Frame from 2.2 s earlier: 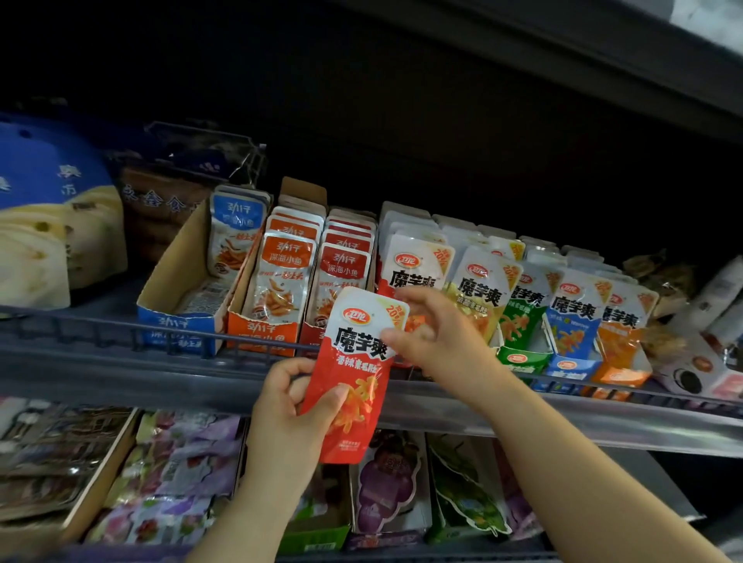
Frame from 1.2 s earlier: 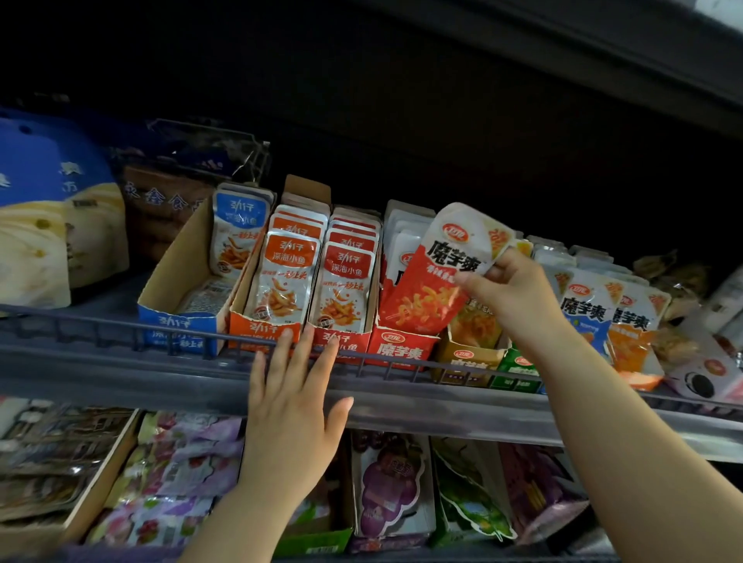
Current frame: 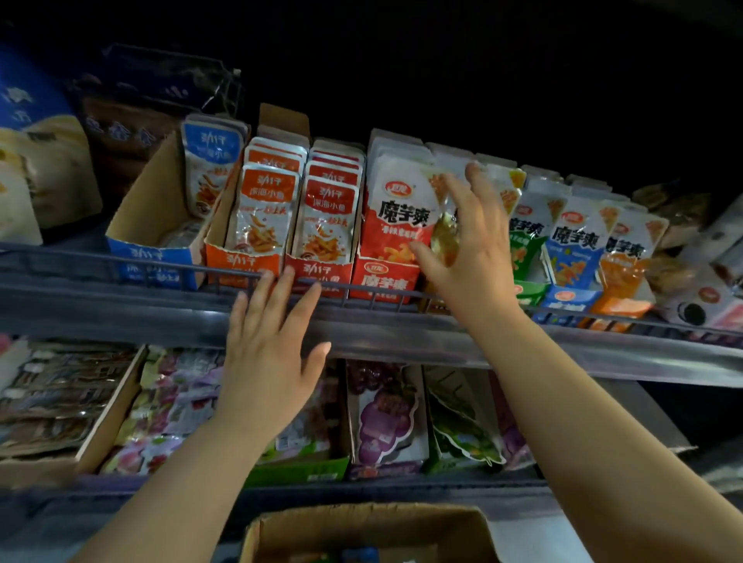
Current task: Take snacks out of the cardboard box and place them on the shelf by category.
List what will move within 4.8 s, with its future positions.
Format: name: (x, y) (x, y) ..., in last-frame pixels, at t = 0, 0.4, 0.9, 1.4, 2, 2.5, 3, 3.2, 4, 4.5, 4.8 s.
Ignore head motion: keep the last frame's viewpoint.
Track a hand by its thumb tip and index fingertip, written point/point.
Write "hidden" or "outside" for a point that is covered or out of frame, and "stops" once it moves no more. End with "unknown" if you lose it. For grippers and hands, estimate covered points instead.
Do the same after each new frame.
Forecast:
blue konjac snack packet: hidden outside outside outside outside (348, 548) (427, 488) (457, 472) (438, 434) (497, 456) (483, 540)
blue konjac snack packet: hidden outside outside outside outside outside outside outside (424, 558) (404, 557) outside
green konjac snack packet: hidden hidden hidden hidden hidden outside outside outside outside (381, 448) hidden
left hand: (325, 334)/(306, 280) (325, 516)/(323, 510) outside/(247, 562) outside/(253, 549) outside/(254, 549) outside/(251, 558) (367, 529)/(355, 481) (404, 556)/(400, 541) (403, 531)/(403, 516) (383, 533)/(383, 520) (382, 533)/(387, 524)
right hand: (410, 236)/(443, 172) (403, 471)/(395, 467) outside outside outside outside (422, 533)/(428, 521) (439, 521)/(441, 510) (457, 462)/(446, 465) (508, 439)/(505, 432) (481, 496)/(468, 497)

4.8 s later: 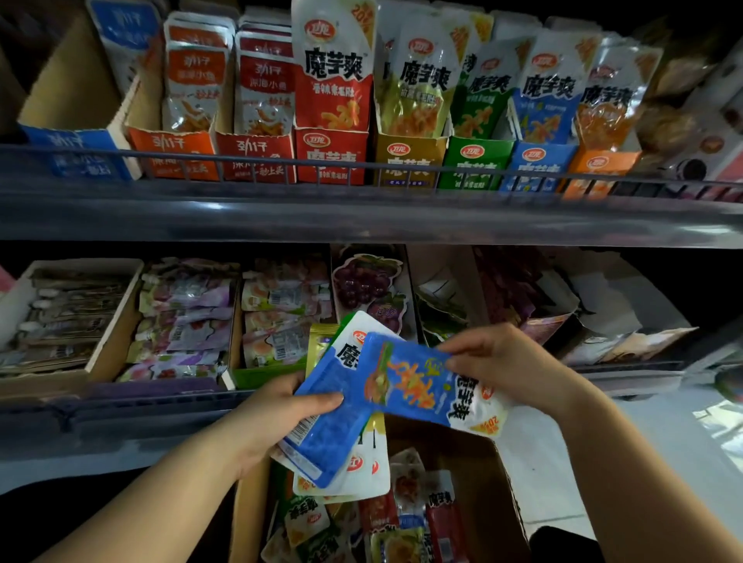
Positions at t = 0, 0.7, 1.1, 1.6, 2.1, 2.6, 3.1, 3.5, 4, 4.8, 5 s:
blue konjac snack packet: (432, 387) (387, 367) (378, 327) (445, 229) outside (594, 27) (554, 79) stops
blue konjac snack packet: (334, 400) (324, 374) (315, 338) (343, 269) (349, 259) (344, 253) (354, 258) (380, 288) (418, 279) (393, 304) (406, 305)
green konjac snack packet: hidden hidden hidden hidden (320, 181) (323, 187) (326, 193) (349, 234) (349, 286) (342, 289) (350, 292)
pair of yellow konjac snack packets: (365, 459) (369, 458) (362, 419) (400, 351) (404, 317) (398, 303) (401, 315) (411, 358) (304, 245) (310, 249) (314, 248)
left hand: (345, 396)/(348, 388) (344, 382)/(344, 370) (337, 350)/(332, 340) (354, 278)/(352, 265) (361, 270)/(357, 259) (357, 264)/(353, 253) (362, 267)/(359, 259) (383, 296)/(373, 277) (354, 285)/(353, 276) (362, 297)/(372, 281) (364, 297)/(362, 281)
right hand: (440, 359)/(423, 357) (413, 312)/(437, 263) (401, 326)/(399, 323) (471, 233)/(473, 231) (672, 32)/(675, 42) (617, 47)/(611, 39) (582, 114)/(619, 80) (381, 286)/(394, 277) (431, 267)/(434, 276) (380, 285)/(400, 254) (398, 282)/(403, 274)

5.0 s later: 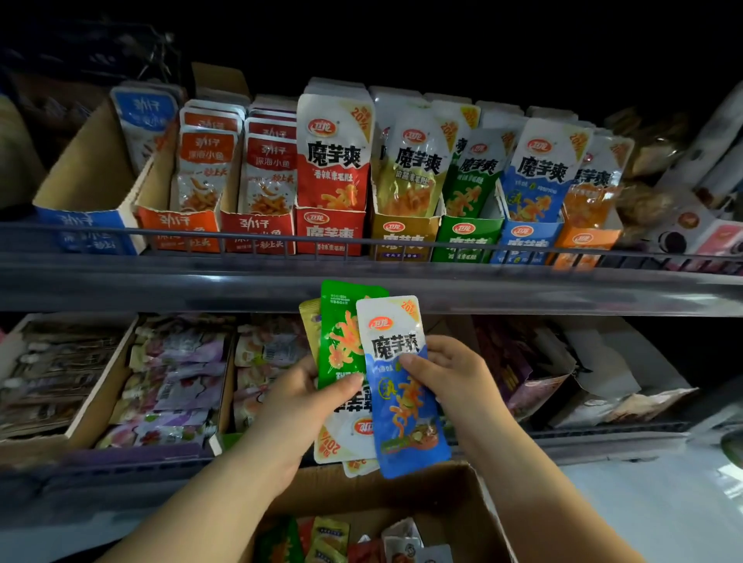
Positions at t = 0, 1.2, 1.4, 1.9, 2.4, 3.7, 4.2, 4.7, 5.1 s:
blue konjac snack packet: (402, 385) (583, 130) (558, 156) (553, 176) (539, 177) stops
green konjac snack packet: (346, 369) (363, 352) (364, 350) (389, 338) (388, 334) (381, 399) (423, 323) (344, 358) (357, 376)
pair of yellow konjac snack packets: (311, 325) (411, 391) (412, 387) (436, 374) (436, 371) (362, 339) (330, 361) (318, 400) (308, 394)
left hand: (360, 375)/(359, 359) (369, 362)/(369, 351) (369, 359)/(373, 349) (395, 351)/(396, 335) (395, 346)/(392, 334) (378, 392)/(380, 367) (339, 325)/(345, 330) (344, 333)/(336, 326) (352, 343)/(338, 332)
right hand: (394, 356)/(399, 348) (600, 131)/(598, 132) (574, 161)/(575, 153) (562, 191)/(558, 188) (562, 242)/(567, 235) (426, 336)/(433, 315) (477, 323)/(478, 323) (378, 372)/(385, 348) (359, 358)/(372, 329)

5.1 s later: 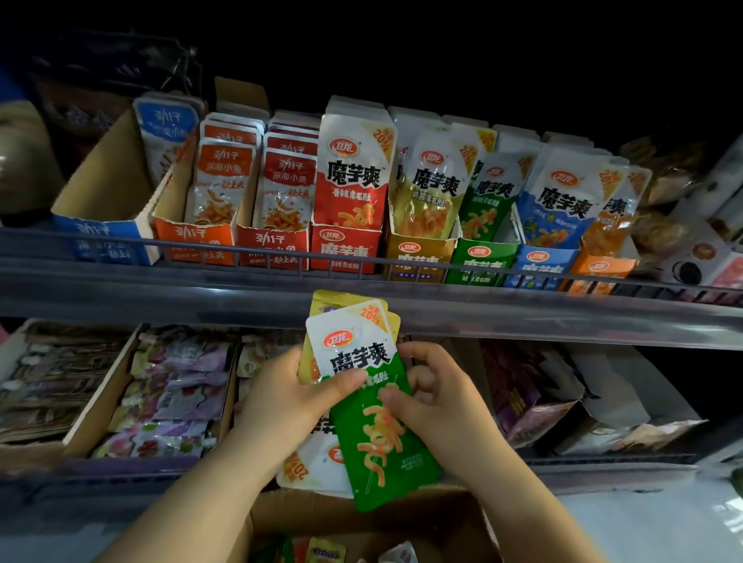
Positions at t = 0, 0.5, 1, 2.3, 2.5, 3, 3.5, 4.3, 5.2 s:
green konjac snack packet: (370, 402) (376, 397) (540, 186) (495, 197) (489, 179) (480, 186) (465, 178) stops
pair of yellow konjac snack packets: (319, 418) (330, 357) (337, 370) (345, 350) (342, 352) (343, 358) (343, 372) (387, 341) (339, 399)
left hand: (365, 366)/(351, 354) (373, 377)/(353, 356) (362, 341)/(349, 347) (365, 340)/(351, 341) (368, 338)/(350, 337) (371, 339)/(354, 348) (376, 356)/(363, 337) (337, 373)/(351, 341) (343, 381)/(335, 373)
right hand: (372, 382)/(387, 353) (396, 344)/(405, 310) (597, 151)/(598, 161) (514, 172)/(512, 139) (499, 138)/(500, 125) (492, 139)/(505, 95) (364, 295)/(378, 246) (430, 348)/(420, 341) (358, 379)/(361, 355)

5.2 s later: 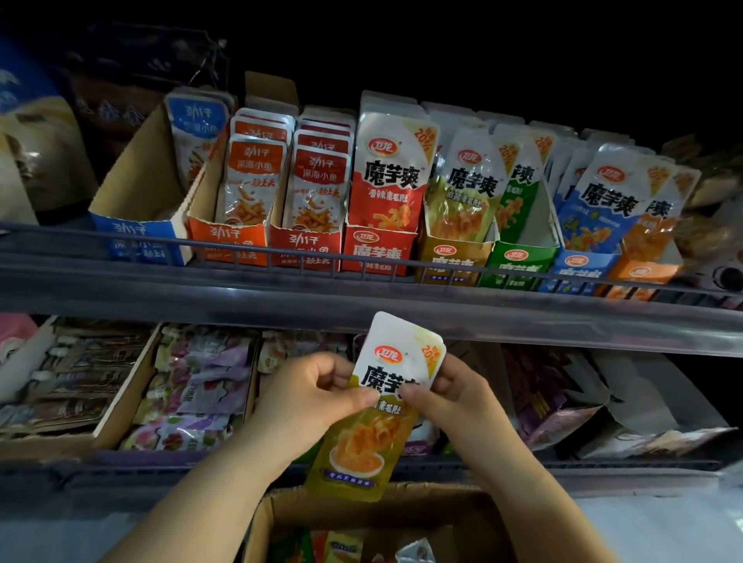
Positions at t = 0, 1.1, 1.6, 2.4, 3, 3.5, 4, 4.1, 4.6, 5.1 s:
pair of yellow konjac snack packets: (377, 406) (501, 167) (466, 189) (458, 191) stops
bunch of green and yellow snack packets: hidden hidden hidden hidden outside outside outside outside (290, 562) (284, 562)
left hand: (378, 387)/(371, 380) (350, 328)/(327, 275) (348, 328)/(327, 273) (348, 331)/(330, 271) (363, 454)/(362, 462) (282, 553)/(270, 495) outside/(249, 536) stops
right hand: (393, 385)/(397, 361) (515, 153)/(517, 147) (484, 173)/(517, 133) (478, 163)/(501, 129) (476, 290)/(471, 283) (397, 508)/(388, 512) outside outside outside outside

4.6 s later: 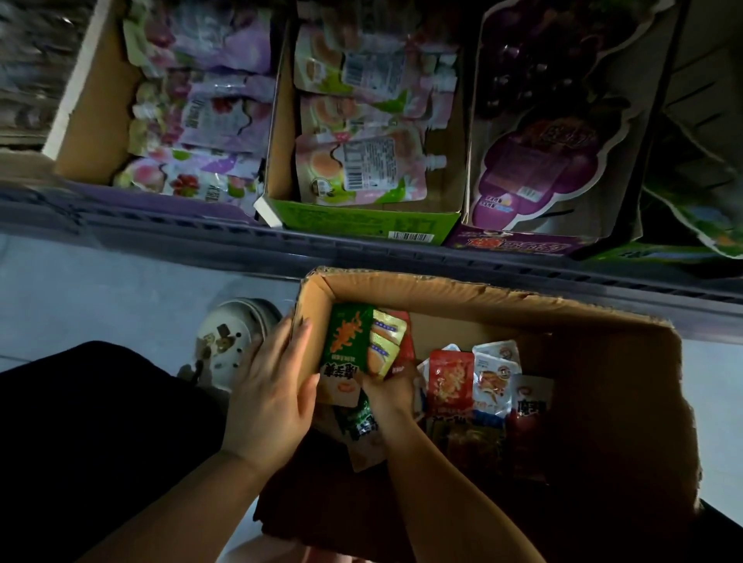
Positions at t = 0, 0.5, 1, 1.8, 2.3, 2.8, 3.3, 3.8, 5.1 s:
green konjac snack packet: (360, 430) (347, 433) (387, 448) outside outside hidden hidden hidden hidden
bunch of green and yellow snack packets: (348, 353) (341, 349) (372, 370) hidden hidden hidden hidden hidden hidden
left hand: (312, 366)/(302, 315) (313, 367)/(303, 316) (313, 367)/(305, 316) (483, 536)/(469, 422) (558, 551)/(554, 555) (660, 503)/(647, 463) outside unknown
right hand: (353, 370)/(389, 357) (360, 364)/(362, 361) (377, 395)/(379, 386) (549, 551)/(513, 424) (670, 532)/(620, 415) unknown

